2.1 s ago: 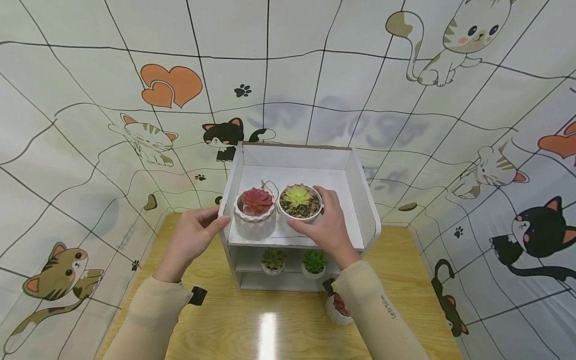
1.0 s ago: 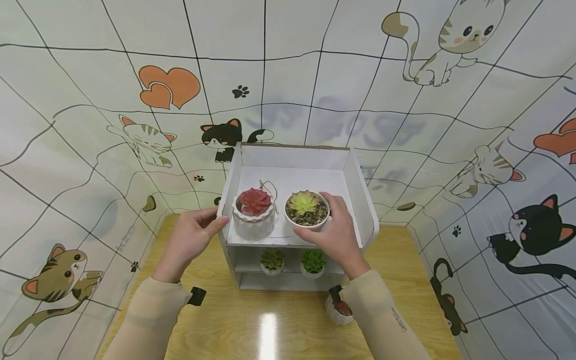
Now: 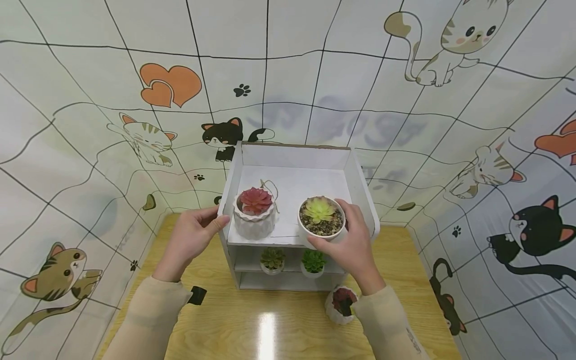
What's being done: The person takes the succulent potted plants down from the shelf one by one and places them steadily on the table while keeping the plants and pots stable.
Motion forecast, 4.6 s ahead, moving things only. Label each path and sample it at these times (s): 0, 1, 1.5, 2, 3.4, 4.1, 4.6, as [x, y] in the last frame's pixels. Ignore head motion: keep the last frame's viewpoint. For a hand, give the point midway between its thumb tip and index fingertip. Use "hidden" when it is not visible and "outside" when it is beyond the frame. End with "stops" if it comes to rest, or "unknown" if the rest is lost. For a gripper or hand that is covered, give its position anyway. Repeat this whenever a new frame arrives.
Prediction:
yellow-green succulent in white pot with pebbles: [321, 219] [331, 230] [334, 234] [335, 238] [340, 253] [342, 260] [343, 267]
right hand: [325, 218] [336, 229] [339, 234] [340, 237] [343, 252] [348, 259] [348, 266]

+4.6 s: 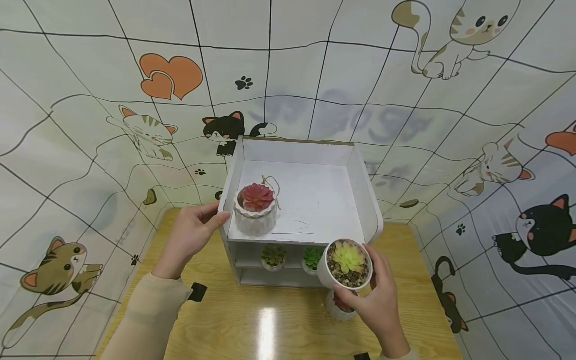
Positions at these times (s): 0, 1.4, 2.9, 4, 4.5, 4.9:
yellow-green succulent in white pot with pebbles: [346, 265] [339, 281] [333, 294] [328, 297] [325, 297] [321, 297]
right hand: [351, 265] [344, 282] [339, 294] [333, 296] [330, 298] [326, 298]

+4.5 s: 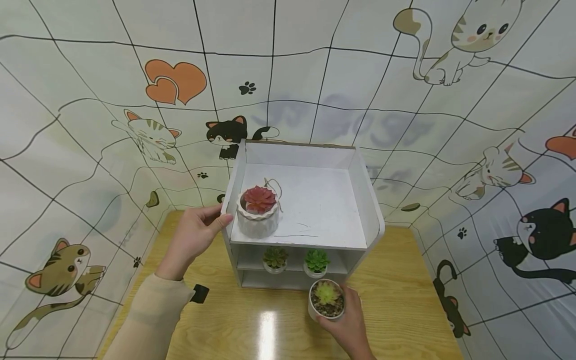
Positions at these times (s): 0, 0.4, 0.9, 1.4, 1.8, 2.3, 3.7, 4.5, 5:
yellow-green succulent in white pot with pebbles: [327, 300] [322, 300] [319, 300] stops
right hand: [332, 301] [327, 301] [324, 302] [322, 303] [321, 302] [319, 300] [318, 301] [329, 305] [351, 279]

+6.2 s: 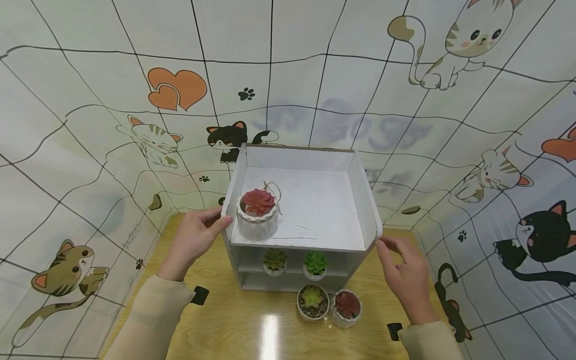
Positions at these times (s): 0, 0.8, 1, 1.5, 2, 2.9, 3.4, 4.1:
right hand: [383, 242] [380, 221] stops

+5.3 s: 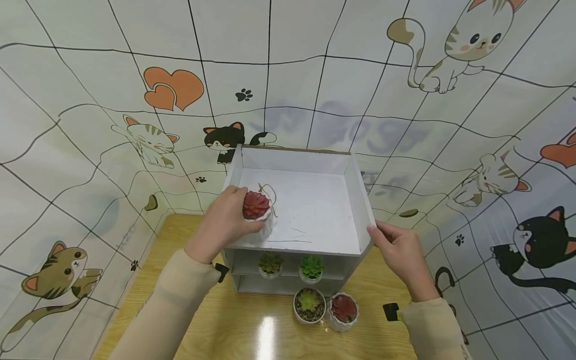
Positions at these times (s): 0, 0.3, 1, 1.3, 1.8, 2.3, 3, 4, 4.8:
red succulent in scalloped white pot with twine: [254, 212] [254, 212] [255, 212] [255, 213] [254, 215] [252, 219] [253, 230] [254, 243] [252, 251]
left hand: [259, 213] [259, 218] [259, 217] [261, 216] [259, 216] [258, 219] [259, 230] [259, 240] [257, 248]

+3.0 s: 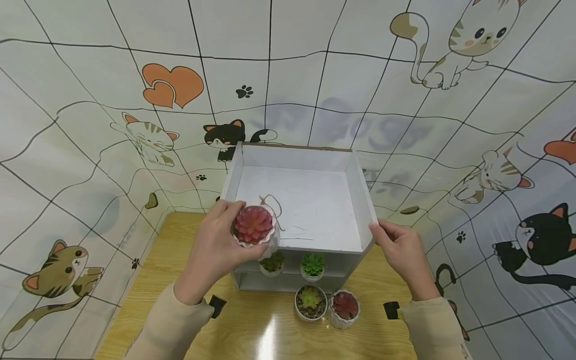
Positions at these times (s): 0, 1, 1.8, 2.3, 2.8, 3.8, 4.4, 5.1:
red succulent in scalloped white pot with twine: [255, 229] [255, 242] [254, 249] [253, 255] [251, 260] [252, 271] [252, 275] [250, 282]
left hand: [261, 229] [260, 239] [259, 247] [258, 253] [256, 259] [257, 267] [258, 273] [255, 280]

